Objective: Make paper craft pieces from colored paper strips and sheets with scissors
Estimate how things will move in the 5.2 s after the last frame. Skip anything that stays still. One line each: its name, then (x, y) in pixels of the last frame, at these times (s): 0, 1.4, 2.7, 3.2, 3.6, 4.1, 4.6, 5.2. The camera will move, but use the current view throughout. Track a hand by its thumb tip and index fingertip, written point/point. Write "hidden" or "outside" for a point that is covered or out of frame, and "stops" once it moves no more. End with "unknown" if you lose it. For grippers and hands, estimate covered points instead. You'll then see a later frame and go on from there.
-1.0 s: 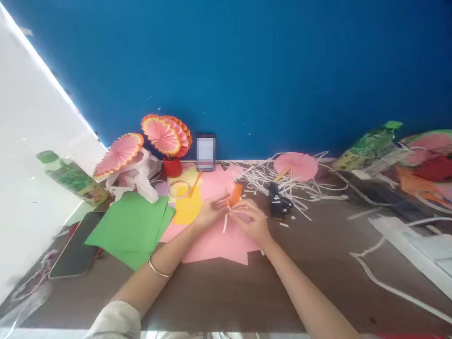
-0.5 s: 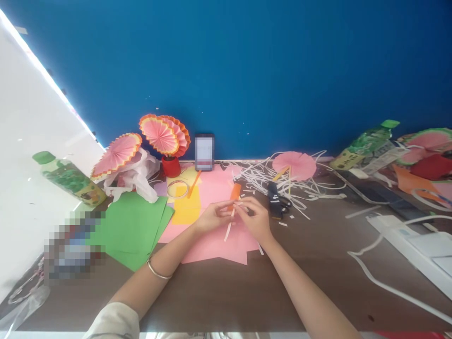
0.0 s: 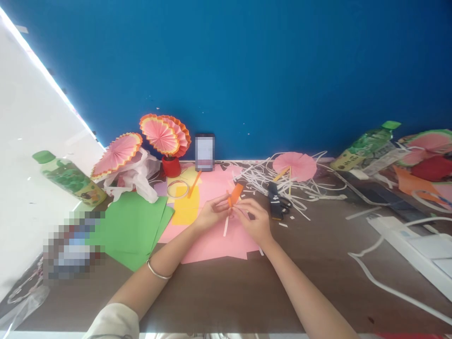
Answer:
thin yellow paper strip: (230, 211) (231, 212) (231, 208) (233, 206) (233, 207) (235, 206) (245, 205) (245, 203)
short white strip: (226, 226) (225, 230) (219, 224) (218, 223) (220, 226) (218, 226) (214, 219) hidden
left hand: (234, 212)/(231, 192) (236, 214)/(235, 194) (233, 209)/(230, 202) (233, 208)/(230, 202) (234, 209)/(229, 203) (234, 211)/(229, 204) (229, 202)/(223, 198) (193, 182)/(195, 182)
right hand: (236, 209)/(233, 208) (236, 207)/(235, 207) (236, 204)/(235, 204) (237, 203)/(238, 203) (235, 204)/(235, 203) (239, 202)/(244, 195) (252, 196)/(250, 196) (245, 202)/(241, 201)

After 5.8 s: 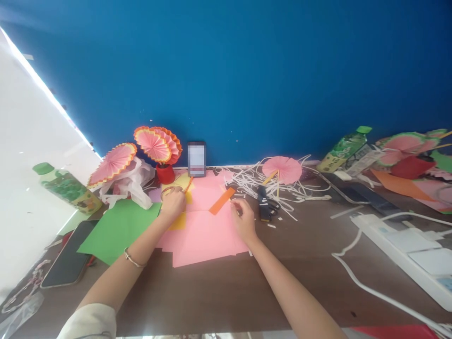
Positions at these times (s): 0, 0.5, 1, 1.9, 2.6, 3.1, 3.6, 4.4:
roll of white tape: (171, 193) (171, 193) (171, 193) (171, 194) (216, 214) (227, 213) (228, 220) (206, 208)
wide orange paper piece: (222, 201) (222, 201) (222, 201) (205, 192) stops
thin orange paper strip: (188, 186) (197, 192) (192, 195) stops
thin yellow paper strip: (234, 206) (233, 205) (232, 204) (218, 203) hidden hidden (205, 206) (205, 206)
left hand: (181, 196)/(182, 197) (184, 197)/(185, 200) (208, 212)/(209, 208) (177, 200)/(181, 198) (212, 218)/(216, 216) (215, 224)/(220, 222) (221, 233)/(225, 231) (211, 222)/(217, 219)
right hand: (233, 205)/(231, 204) (238, 204)/(235, 203) (236, 209)/(237, 213) (225, 211)/(226, 215) (226, 213)/(220, 204) (232, 206)/(232, 198) (230, 209)/(227, 203) (224, 218)/(216, 211)

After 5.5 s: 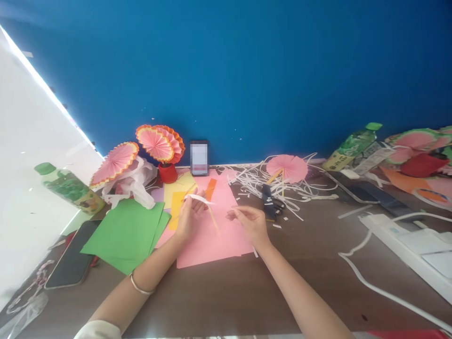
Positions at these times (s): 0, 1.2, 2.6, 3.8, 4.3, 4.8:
roll of white tape: (198, 199) (181, 192) (174, 194) stops
thin yellow paper strip: (213, 218) (213, 218) (217, 224) (215, 220) (217, 222) (226, 228)
long piece of white tape: (222, 206) (219, 196) (227, 207) (245, 235) (234, 222) (225, 217)
left hand: (190, 195)/(197, 189) (180, 189)/(187, 184) (222, 207)/(224, 207) (213, 197)/(212, 198) (217, 201)/(217, 200) (220, 204)/(224, 204)
right hand: (234, 211)/(231, 208) (236, 205)/(236, 203) (231, 210)/(234, 198) (234, 214)/(234, 210) (229, 212)/(231, 210) (225, 210)/(225, 211)

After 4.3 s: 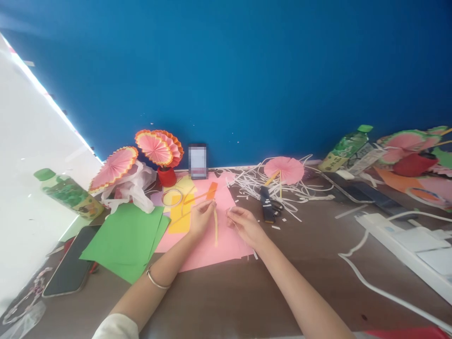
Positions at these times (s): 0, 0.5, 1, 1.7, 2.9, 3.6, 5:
thin yellow paper strip: (216, 225) (225, 230) (227, 232) (228, 232) (230, 231) (227, 228) (225, 230)
long piece of white tape: (233, 224) (224, 220) (226, 223) (227, 225) (228, 224) (226, 222) (230, 220)
left hand: (216, 203)/(216, 202) (219, 207)/(223, 206) (222, 211)/(226, 209) (223, 210)/(226, 210) (220, 207)/(224, 208) (220, 208)/(222, 206) (222, 216)/(227, 208)

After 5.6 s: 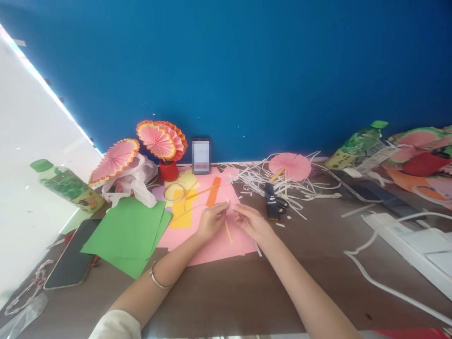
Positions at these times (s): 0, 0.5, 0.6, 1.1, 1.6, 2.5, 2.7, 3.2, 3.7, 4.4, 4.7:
thin yellow paper strip: (228, 227) (232, 228) (232, 228) (234, 225) (235, 227) (235, 230) (234, 229) (232, 223) (226, 211) (224, 208) (224, 207)
long piece of white tape: (234, 217) (232, 222) (232, 222) (234, 223) (235, 225) (234, 227) (234, 227) (232, 222) (226, 211) (224, 208) (224, 207)
left hand: (225, 212)/(232, 204) (226, 213)/(230, 200) (227, 213)/(230, 200) (230, 216)/(232, 200) (230, 217)/(234, 201) (226, 205)/(224, 197) (225, 204)/(221, 195) (224, 203)/(216, 189) (224, 202)/(224, 200) (229, 209)/(229, 205) (226, 204)/(226, 203)
right hand: (234, 207)/(235, 205) (231, 209)/(232, 208) (230, 210)/(231, 209) (230, 211)/(231, 211) (230, 211)/(233, 211) (226, 212)/(228, 211) (226, 213)/(228, 210) (227, 212)/(228, 214) stops

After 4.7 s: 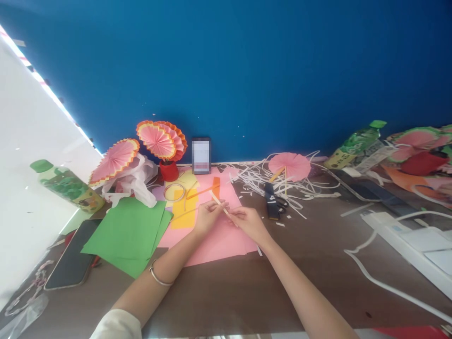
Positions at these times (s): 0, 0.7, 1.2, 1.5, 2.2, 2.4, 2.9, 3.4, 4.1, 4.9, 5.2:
thin yellow paper strip: (224, 207) (221, 205) (215, 201) (215, 202) (220, 199) (240, 197) (234, 190) stops
thin yellow paper strip: (186, 213) (186, 213) (186, 213) (186, 213) hidden hidden hidden (196, 206) (235, 203) (234, 203) (218, 211)
long piece of white tape: (224, 207) (221, 205) (215, 201) (215, 202) (220, 199) (240, 197) (234, 190) hidden hidden hidden hidden
left hand: (226, 204)/(226, 203) (224, 203)/(225, 203) (218, 198)/(219, 198) (213, 195)/(215, 195) (204, 192)/(210, 192) (191, 184)/(198, 182) (191, 213)/(189, 210) (200, 207)/(198, 207) (215, 215)/(217, 222) (214, 214)/(215, 223) (213, 213)/(217, 218)
right hand: (226, 213)/(228, 215) (226, 214)/(227, 218) (227, 216)/(229, 218) (229, 216)/(230, 215) (239, 204)/(239, 203) (247, 200)/(247, 199) (247, 200)/(245, 199) (251, 200)/(250, 191) (243, 197)/(249, 194) (242, 198)/(249, 193) (233, 207)/(232, 201)

